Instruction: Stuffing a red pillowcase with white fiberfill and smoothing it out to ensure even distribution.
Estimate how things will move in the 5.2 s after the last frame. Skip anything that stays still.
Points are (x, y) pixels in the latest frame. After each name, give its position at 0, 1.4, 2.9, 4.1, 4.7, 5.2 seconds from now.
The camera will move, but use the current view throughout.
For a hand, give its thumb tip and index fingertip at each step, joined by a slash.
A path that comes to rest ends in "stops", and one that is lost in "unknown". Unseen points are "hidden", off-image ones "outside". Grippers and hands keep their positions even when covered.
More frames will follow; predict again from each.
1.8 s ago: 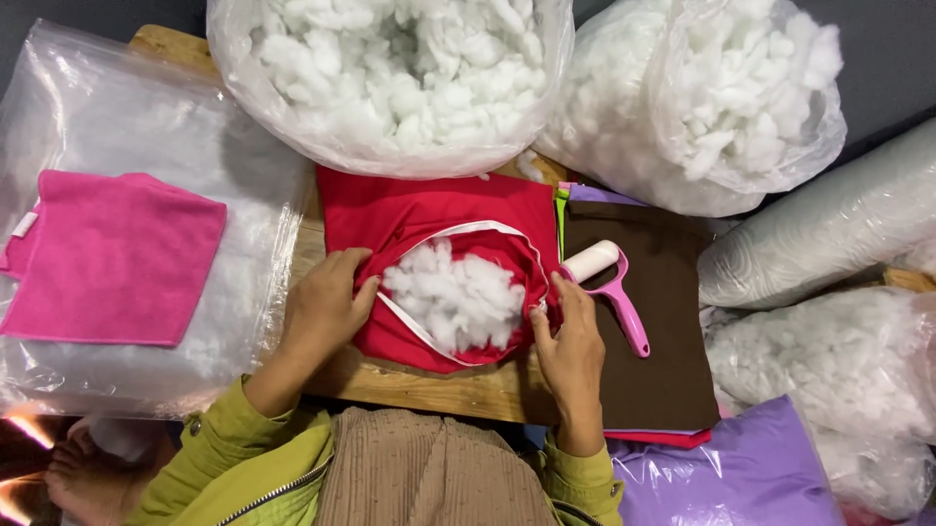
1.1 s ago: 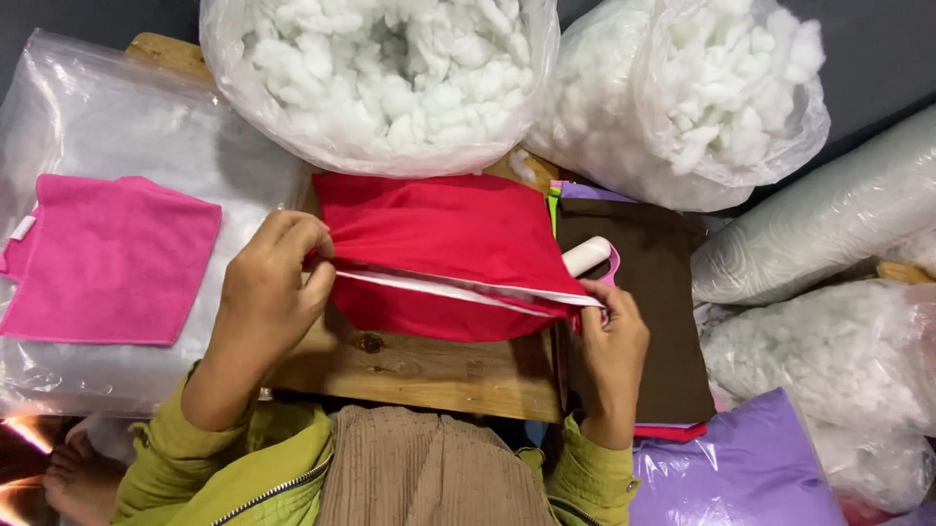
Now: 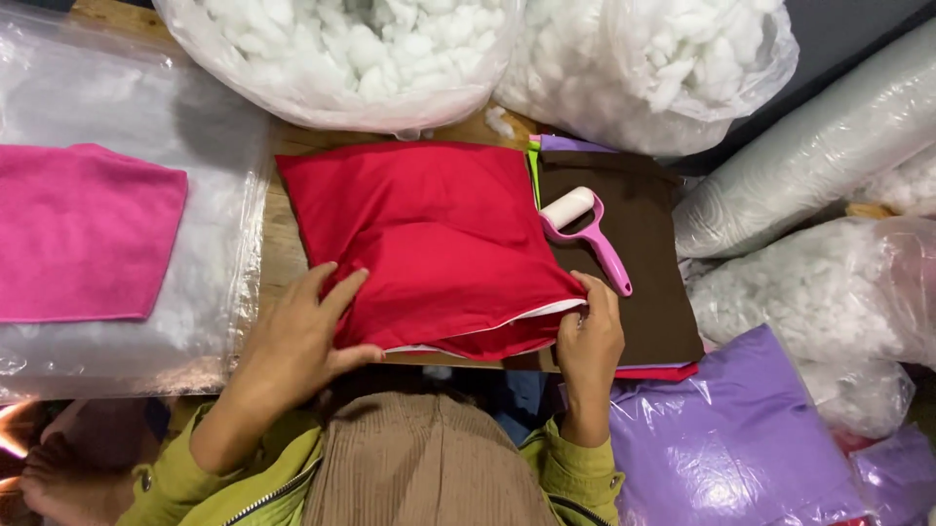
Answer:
red stuffed pillowcase: (431, 248) (410, 232) (404, 247) (416, 275) (413, 271) (424, 274)
left hand: (373, 347)/(368, 266) (490, 355)/(481, 343) (479, 370)/(479, 364) (371, 329)/(334, 254) (392, 224)/(365, 169) (417, 247)/(400, 195)
right hand: (581, 314)/(575, 271) (501, 337)/(501, 326) (493, 370)/(503, 359) (580, 309)/(593, 266) (463, 214)/(468, 174) (456, 208)/(493, 158)

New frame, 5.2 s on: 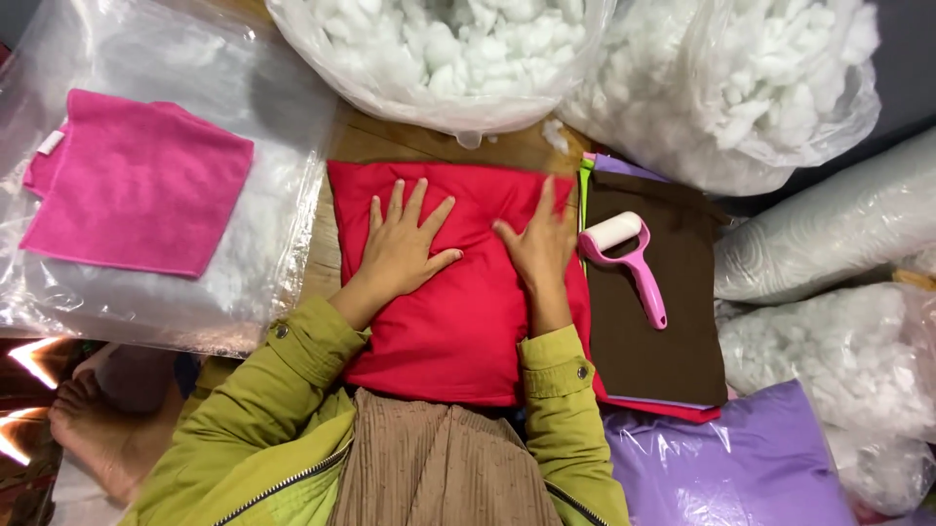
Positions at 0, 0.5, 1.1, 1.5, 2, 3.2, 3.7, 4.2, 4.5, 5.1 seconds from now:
red stuffed pillowcase: (461, 281) (526, 281) (542, 311) (461, 256) (457, 247) (456, 248) (458, 237) (451, 248) (456, 239) (535, 336)
left hand: (460, 254)/(451, 200) (492, 264)/(466, 197) (357, 270)/(330, 298) (405, 180)/(351, 95) (447, 256)/(429, 205) (470, 198)/(466, 155) (456, 274)/(445, 231) (460, 346)/(460, 298) (460, 380)/(460, 310) (480, 283)/(490, 289)
right hand: (501, 220)/(546, 178) (626, 291)/(743, 246) (798, 385)/(824, 383) (612, 211)/(662, 168) (499, 255)/(514, 214) (505, 186)/(523, 155) (486, 269)/(499, 229) (474, 341)/(478, 302) (495, 339)/(480, 309) (746, 363)/(723, 340)

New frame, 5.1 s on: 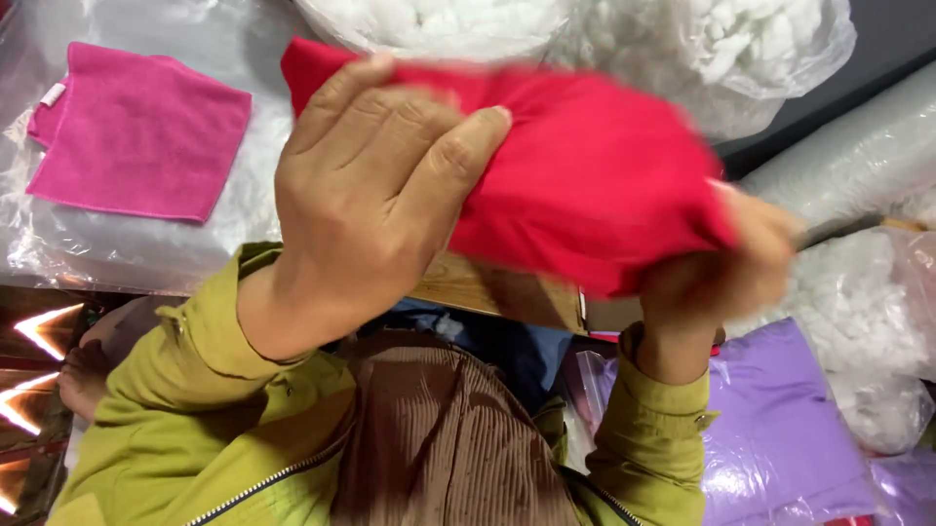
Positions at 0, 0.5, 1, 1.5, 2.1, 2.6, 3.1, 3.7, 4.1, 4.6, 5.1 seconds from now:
red stuffed pillowcase: (534, 172) (514, 182) (451, 217) (456, 220) (469, 196) (531, 235) (469, 175) (453, 199) (458, 183) (455, 200) (460, 199)
left hand: (482, 104)/(491, 120) (454, 183)/(458, 192) (484, 224)/(470, 168) (467, 178)/(455, 124) (443, 170)/(363, 81) (395, 202)/(348, 161) (445, 151)/(429, 81) (464, 169)/(460, 131) (456, 211)/(446, 171) (456, 256)/(452, 215) (456, 203)/(442, 148)
right hand: (729, 208)/(707, 192) (691, 261)/(660, 241) (515, 219)/(524, 180) (497, 169)/(514, 126) (547, 184)/(581, 153) (766, 261)/(770, 277) (554, 155)/(578, 114) (480, 158)/(494, 122) (476, 213)/(478, 176) (472, 249)/(479, 216) (508, 221)/(527, 185)

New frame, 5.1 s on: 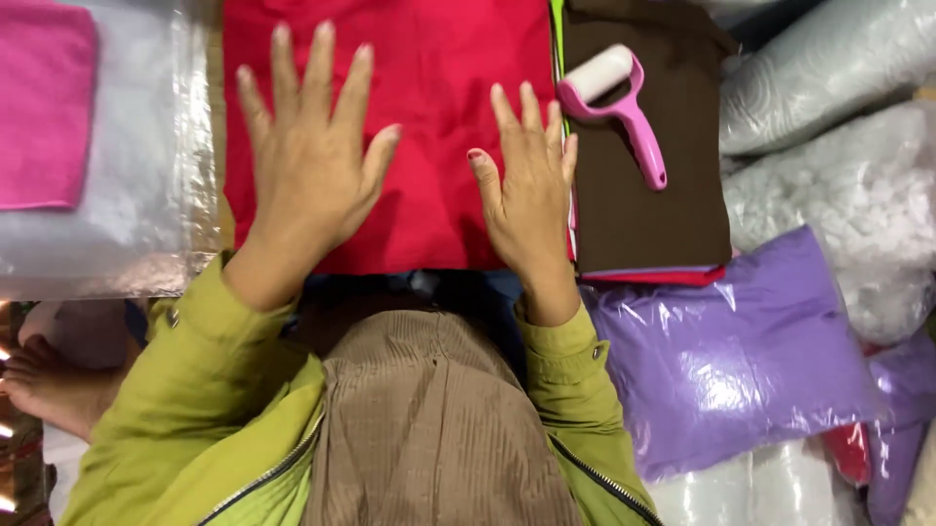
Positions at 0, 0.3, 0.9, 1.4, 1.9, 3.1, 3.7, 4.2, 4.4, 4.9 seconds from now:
red stuffed pillowcase: (402, 124) (396, 106) (394, 113) (397, 101) outside (379, 86) (398, 111) (397, 91) (395, 99) (402, 74)
left hand: (398, 130)/(364, 49) (372, 116)/(337, 58) (377, 96)/(377, 45) (420, 250)/(421, 168) outside (404, 186)/(384, 92) (406, 56)/outside (402, 151)/(395, 96) (397, 165)/(392, 115) (381, 195)/(401, 151)
right hand: (472, 148)/(493, 91) (452, 123)/(473, 73) (444, 111)/(439, 58) (453, 194)/(444, 177) (671, 66)/(656, 1) (484, 154)/(477, 99) (434, 28)/outside (423, 158)/(419, 104) (430, 178)/(419, 129) (486, 128)/(475, 130)

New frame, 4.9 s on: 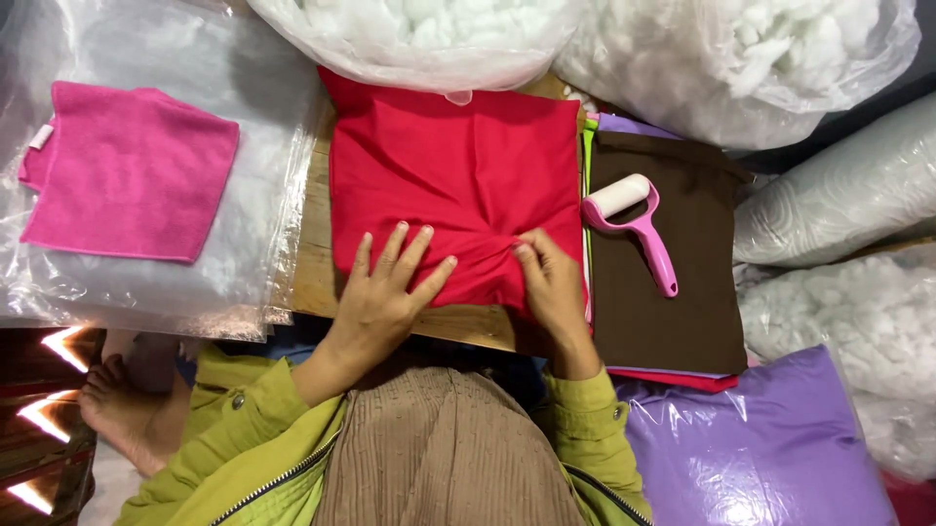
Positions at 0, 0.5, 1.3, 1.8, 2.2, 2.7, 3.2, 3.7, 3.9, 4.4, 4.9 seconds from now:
red stuffed pillowcase: (458, 202) (464, 159) (463, 124) (472, 63) (486, 129) (449, 200) (457, 206) (445, 213) (445, 211) (457, 196) (440, 210)
left hand: (427, 291)/(448, 261) (411, 188)/(419, 173) outside outside (309, 170)/(306, 174) (461, 259)/(458, 198) (444, 185)/(442, 150) (387, 311)/(391, 269) (395, 354)/(401, 284) (400, 289)/(404, 261) (418, 332)/(418, 321)
right hand: (519, 246)/(510, 245) (533, 269)/(546, 225) (756, 131)/(730, 89) (756, 43)/(728, 22) (707, 227)/(673, 194) (517, 227)/(521, 183) (494, 172)/(506, 131) (457, 301)/(443, 279) (479, 253)/(471, 256) (530, 217)/(519, 227) (452, 325)/(459, 302)

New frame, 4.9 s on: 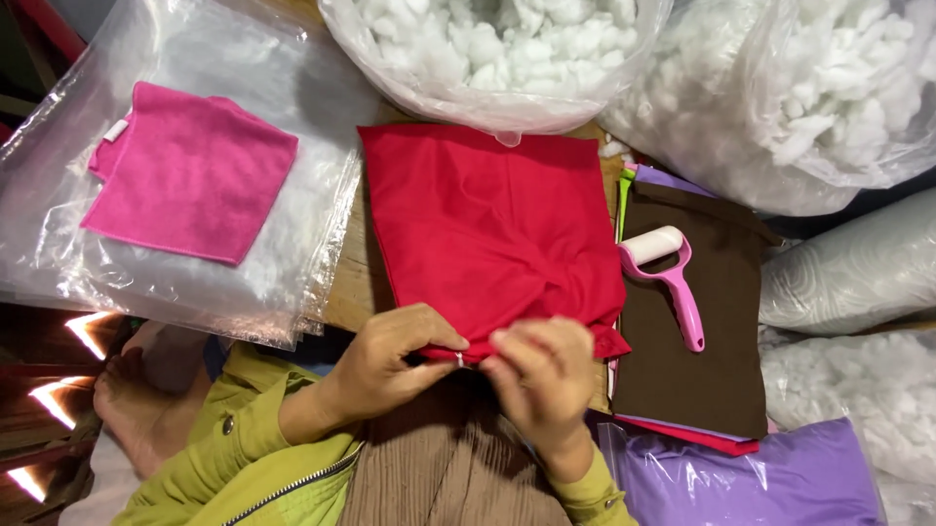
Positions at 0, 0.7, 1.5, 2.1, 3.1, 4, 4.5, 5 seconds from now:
red stuffed pillowcase: (494, 241) (491, 246) (463, 239) (467, 232) (632, 189) (684, 120) (503, 232) (586, 283)
left hand: (461, 357)/(461, 347) (463, 359)/(466, 355) (427, 352)/(423, 329) (410, 304)/(430, 283) (501, 40)/(518, 40) outside (425, 281)/(430, 258) (467, 263)/(457, 188)
right hand: (494, 354)/(503, 333) (483, 359)/(489, 364) (504, 368)/(511, 329) (570, 287)/(571, 277) (879, 253)/(847, 182) outside/(930, 154) (607, 313)/(610, 291) (734, 296)/(772, 259)

